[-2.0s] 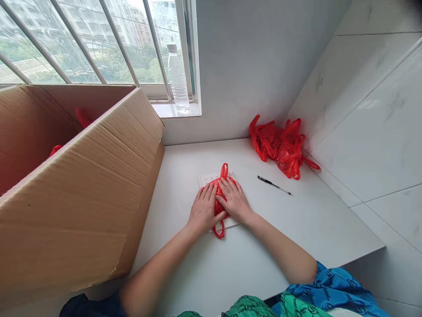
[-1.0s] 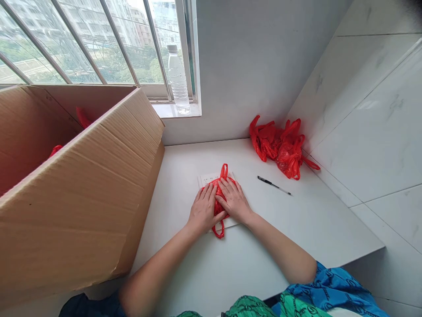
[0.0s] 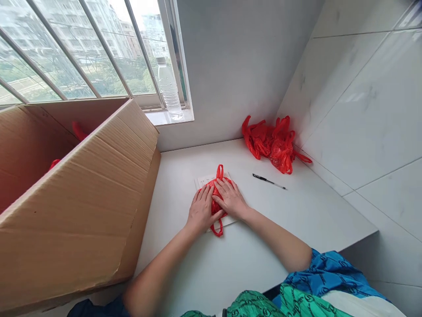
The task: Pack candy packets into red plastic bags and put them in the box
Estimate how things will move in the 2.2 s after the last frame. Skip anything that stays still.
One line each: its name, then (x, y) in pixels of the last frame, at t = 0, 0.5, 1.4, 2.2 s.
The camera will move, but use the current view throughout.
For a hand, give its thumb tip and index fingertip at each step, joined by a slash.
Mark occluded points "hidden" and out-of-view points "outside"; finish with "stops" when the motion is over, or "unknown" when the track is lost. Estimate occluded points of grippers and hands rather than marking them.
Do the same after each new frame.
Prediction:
left hand: (222, 209)/(215, 187) (216, 200)/(214, 191) unknown
right hand: (213, 197)/(214, 183) (222, 193)/(221, 176) (230, 185)/(222, 186) (223, 194)/(219, 186)

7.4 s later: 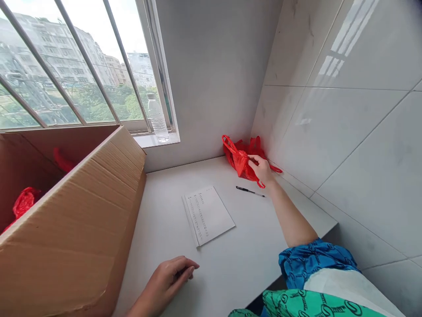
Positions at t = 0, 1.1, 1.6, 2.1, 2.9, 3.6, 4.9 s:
red plastic bag of candy: (243, 162) (197, 216) (199, 225) (201, 219) (202, 211) (209, 207) (207, 219)
left hand: (194, 267)/(199, 270) (186, 206)/(186, 214) (194, 213)/(195, 208) (187, 212)/(189, 214) (183, 204)/(185, 201) (191, 194)/(170, 173) (203, 233)/(190, 252)
right hand: (248, 161)/(246, 157) (211, 205)/(212, 208) (204, 218)/(205, 211) (217, 199)/(215, 201) (226, 189)/(226, 192) (234, 183)/(236, 175) (225, 221)/(219, 205)

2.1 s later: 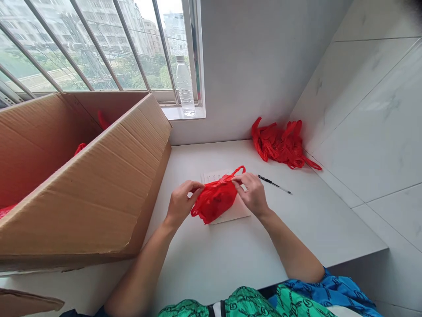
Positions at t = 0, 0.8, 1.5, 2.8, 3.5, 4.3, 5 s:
red plastic bag of candy: (215, 199) (217, 192) (225, 191) (220, 199) (221, 203) (219, 199) (215, 201)
left hand: (202, 189)/(203, 191) (199, 182)/(201, 178) (208, 174)/(188, 147) (215, 212)/(200, 225) (214, 227)/(209, 226) (206, 213)/(202, 223) (203, 208)/(203, 198)
right hand: (235, 183)/(232, 185) (247, 175)/(246, 178) (258, 171)/(264, 162) (238, 205)/(235, 188) (228, 207)/(227, 200) (228, 189)/(233, 186) (222, 197)/(222, 197)

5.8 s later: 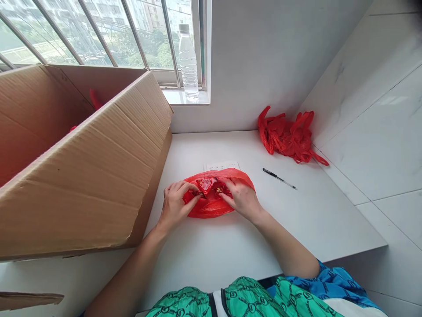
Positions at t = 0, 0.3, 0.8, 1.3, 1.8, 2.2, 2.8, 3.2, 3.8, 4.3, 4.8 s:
left hand: (199, 194)/(198, 193) (200, 199)/(202, 202) (195, 196)/(204, 196) (208, 204)/(215, 199) (204, 199)/(206, 193) (206, 202)/(212, 196) (208, 205)/(217, 194) (204, 202)/(209, 194) (199, 218)/(208, 208) (217, 195)/(214, 199) (205, 193)/(205, 202)
right hand: (222, 193)/(220, 182) (218, 189)/(213, 186) (231, 185)/(227, 188) (233, 196)/(232, 198) (220, 208)/(217, 200) (223, 195)/(224, 186) (234, 181)/(232, 187) (241, 184)/(238, 188) (244, 186)/(239, 186) (228, 184)/(223, 191) (224, 192)/(227, 199)

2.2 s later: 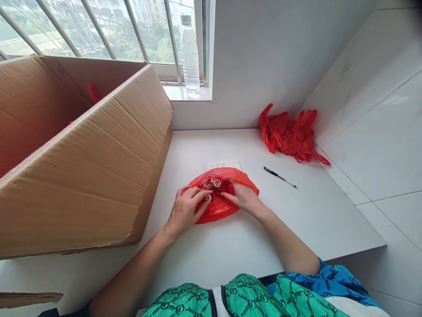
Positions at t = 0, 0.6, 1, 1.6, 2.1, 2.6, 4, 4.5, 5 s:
red plastic bag of candy: (220, 194) (222, 193) (222, 193) (221, 191) (224, 191) (224, 191) (222, 192) (237, 178) (220, 178)
red and gold candy packet: hidden hidden hidden hidden (225, 186) (218, 194) (218, 197) hidden hidden
left hand: (207, 200)/(213, 194) (209, 203)/(217, 192) (205, 201)/(210, 192) (200, 216)/(209, 207) (218, 193)/(216, 197) (207, 191)/(206, 201) (188, 204)/(185, 207) (186, 132)/(179, 131) (203, 159)/(204, 137)
right hand: (224, 193)/(225, 184) (235, 180)/(234, 186) (242, 183)/(239, 187) (245, 185)/(240, 185) (230, 183)/(225, 189) (226, 190)/(228, 198) (259, 183)/(259, 177) (305, 128)/(298, 133) (213, 170)/(221, 128)

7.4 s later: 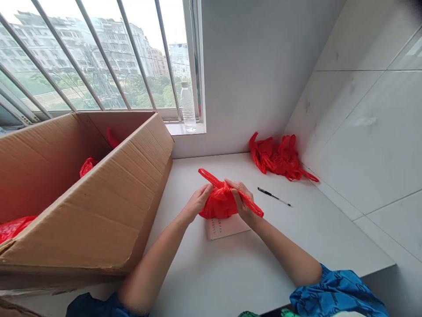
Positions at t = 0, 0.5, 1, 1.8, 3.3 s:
red plastic bag of candy: (221, 201) (219, 207) (214, 213) (217, 215) (6, 150)
left hand: (214, 184)/(219, 185) (219, 206)/(220, 195) (212, 204)/(216, 192) (216, 208)/(216, 193) outside
right hand: (233, 190)/(224, 180) (226, 211)/(223, 186) (215, 205)/(213, 189) (215, 209)/(214, 192) (219, 232)/(218, 228)

